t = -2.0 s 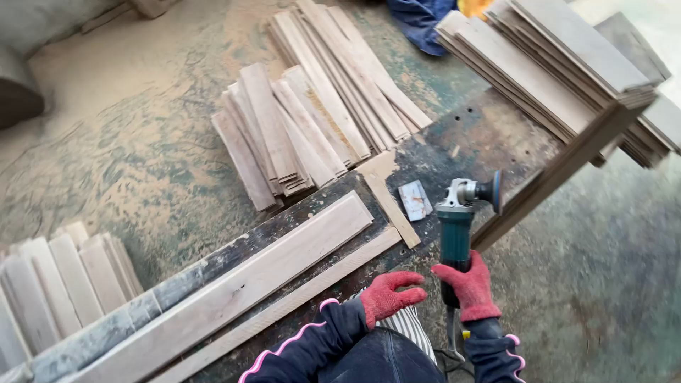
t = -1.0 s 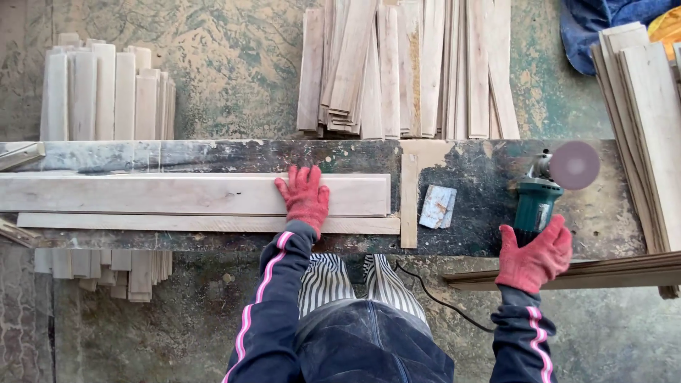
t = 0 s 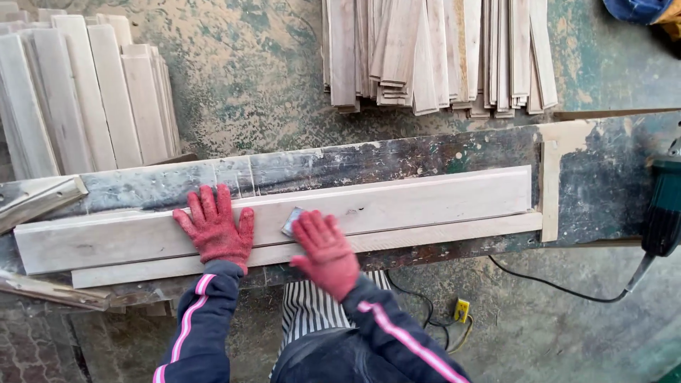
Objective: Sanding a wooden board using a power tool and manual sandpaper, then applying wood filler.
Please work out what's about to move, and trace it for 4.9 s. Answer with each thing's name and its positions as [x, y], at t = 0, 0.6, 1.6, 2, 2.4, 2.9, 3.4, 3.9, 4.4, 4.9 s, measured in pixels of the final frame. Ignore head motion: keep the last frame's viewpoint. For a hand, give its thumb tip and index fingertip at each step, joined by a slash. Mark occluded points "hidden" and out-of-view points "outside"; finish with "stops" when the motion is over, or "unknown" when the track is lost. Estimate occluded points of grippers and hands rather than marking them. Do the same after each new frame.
small folded piece of sandpaper: [296, 223] [402, 188] [484, 186] [373, 192] [345, 219] [437, 195] [505, 187] [488, 182] [484, 172] [463, 187]
right hand: [288, 261]/[292, 223] [377, 220]/[388, 188] [469, 197]/[487, 182] [371, 210]/[372, 186] [337, 249]/[348, 216] [429, 210]/[453, 185] [497, 195]/[504, 186] [484, 195]/[487, 188] [471, 190]/[477, 183] [451, 199]/[454, 196]

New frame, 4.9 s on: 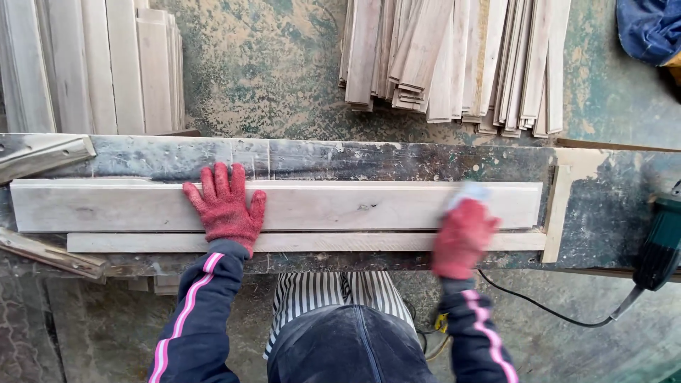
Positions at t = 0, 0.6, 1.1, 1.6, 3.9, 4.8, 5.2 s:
small folded piece of sandpaper: [468, 197] [452, 206] [228, 207] [179, 215] [85, 215] [248, 212] [318, 211]
left hand: [261, 194]/[238, 166] [263, 192]/[226, 166] [66, 222]/[59, 216] [59, 227]/[44, 210] [93, 217]/[91, 223] [91, 221]/[89, 222] [76, 222]/[75, 220]
right hand: [457, 207]/[460, 204] [453, 220]/[459, 196] [212, 248]/[219, 213] [175, 255]/[179, 219] [85, 255]/[90, 216] [107, 234]/[113, 204] [302, 226]/[310, 201]

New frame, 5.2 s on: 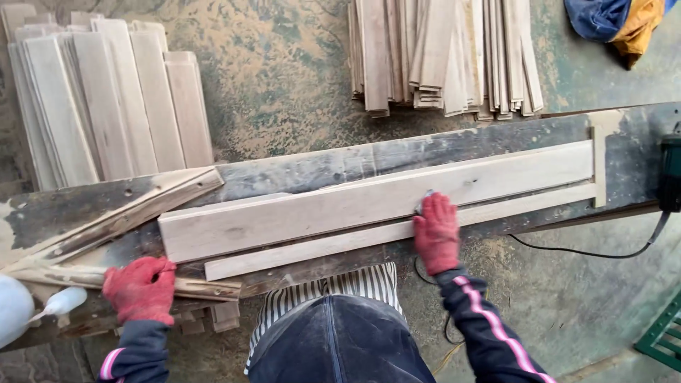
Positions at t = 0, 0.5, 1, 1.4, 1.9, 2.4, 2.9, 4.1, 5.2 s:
small folded piece of sandpaper: [426, 201] [472, 203] [482, 202] [493, 200] [574, 174] [581, 123] [557, 128] [442, 191] [444, 188]
left hand: [169, 266]/[166, 264] [179, 278]/[162, 283] [252, 268]/[250, 254] [410, 212]/[405, 203] [569, 174]/[551, 169] [545, 139]/[536, 135] [554, 138]/[558, 132] [444, 221]/[422, 194] [430, 227]/[419, 199]
right hand: [409, 219]/[418, 194] [467, 221]/[469, 197] [343, 231]/[333, 212] [500, 216]/[496, 207] [589, 174]/[584, 166] [587, 126]/[589, 119] [566, 129]/[563, 122] [448, 187]/[442, 177] [448, 189]/[449, 181]

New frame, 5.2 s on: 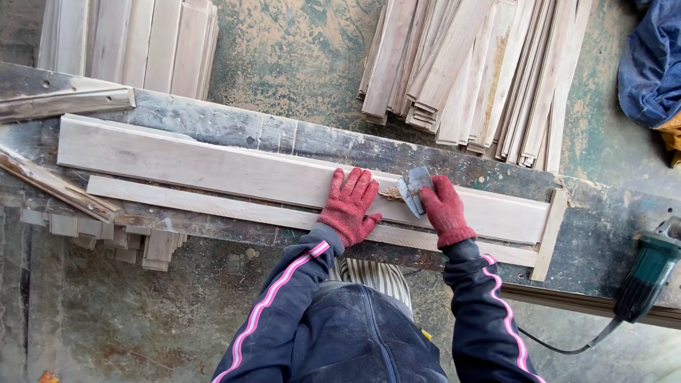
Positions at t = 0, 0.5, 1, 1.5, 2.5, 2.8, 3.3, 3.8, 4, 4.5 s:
small folded piece of sandpaper: [415, 189] [404, 187] [400, 186] [426, 183] [415, 186] [395, 194] [437, 189] [411, 190] [411, 184] [398, 196]
right hand: [418, 190]/[424, 184] [395, 194]/[417, 190] [392, 192]/[414, 190] [419, 187]/[435, 190] [404, 195]/[423, 195] [391, 202]/[409, 198] [426, 202]/[442, 189] [408, 209]/[411, 201] [408, 202]/[416, 201] [402, 217]/[396, 200]

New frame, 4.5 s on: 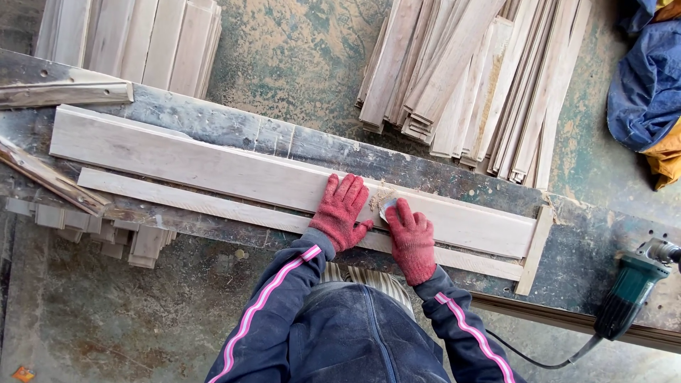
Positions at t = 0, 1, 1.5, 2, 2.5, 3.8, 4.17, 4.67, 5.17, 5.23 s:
small folded piece of sandpaper: [389, 209] [400, 209] [396, 197] [407, 204] [391, 208] [379, 210] [411, 192] [457, 194] [503, 229] [509, 233]
small white glue bottle: hidden hidden hidden hidden hidden hidden hidden outside outside [14, 131]
left hand: [369, 226]/[366, 189] [371, 227]/[367, 190] [372, 227]/[366, 187] [370, 227]/[363, 184] [370, 227]/[363, 187] [366, 225]/[361, 187] [368, 226]/[359, 187] [330, 190]/[289, 176] [79, 154]/[59, 156] [83, 143]/[54, 143]
right hand: [392, 229]/[387, 212] [403, 225]/[397, 212] [391, 215]/[389, 201] [406, 223]/[399, 211] [398, 224]/[390, 213] [382, 224]/[373, 214] [402, 209]/[401, 194] [450, 211]/[459, 197] [497, 204]/[494, 204] [505, 230]/[500, 230]

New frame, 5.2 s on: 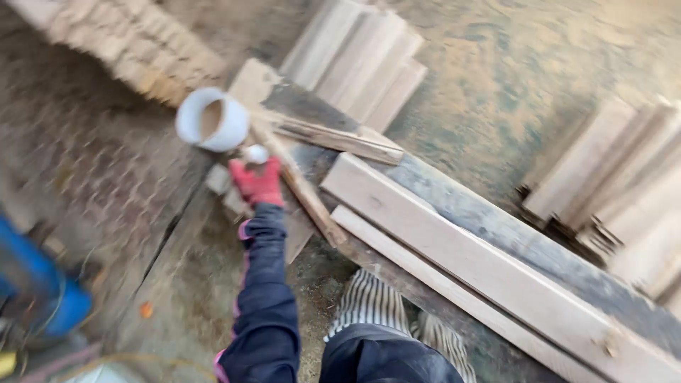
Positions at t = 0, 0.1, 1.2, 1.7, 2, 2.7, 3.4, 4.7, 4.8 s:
small folded piece of sandpaper: outside outside [608, 370] outside [623, 377] [644, 379] [643, 376] [634, 378] [627, 378]
small white glue bottle: [254, 155] [256, 151] [536, 360] [525, 352] [530, 354] [526, 349] [531, 354] [527, 356] [526, 355]
left hand: [261, 159]/[246, 155] [264, 148]/[244, 142] [555, 376]/[533, 343] [542, 369]/[524, 337] [546, 370]/[530, 338] [543, 366]/[527, 335] [549, 370]/[532, 339] [544, 372]/[528, 341] [543, 372]/[527, 340]
right hand: [656, 367]/[652, 366] outside outside/[598, 370] outside outside/[616, 375] outside/[630, 374] outside/[633, 373] outside/[625, 380] outside/[618, 380]

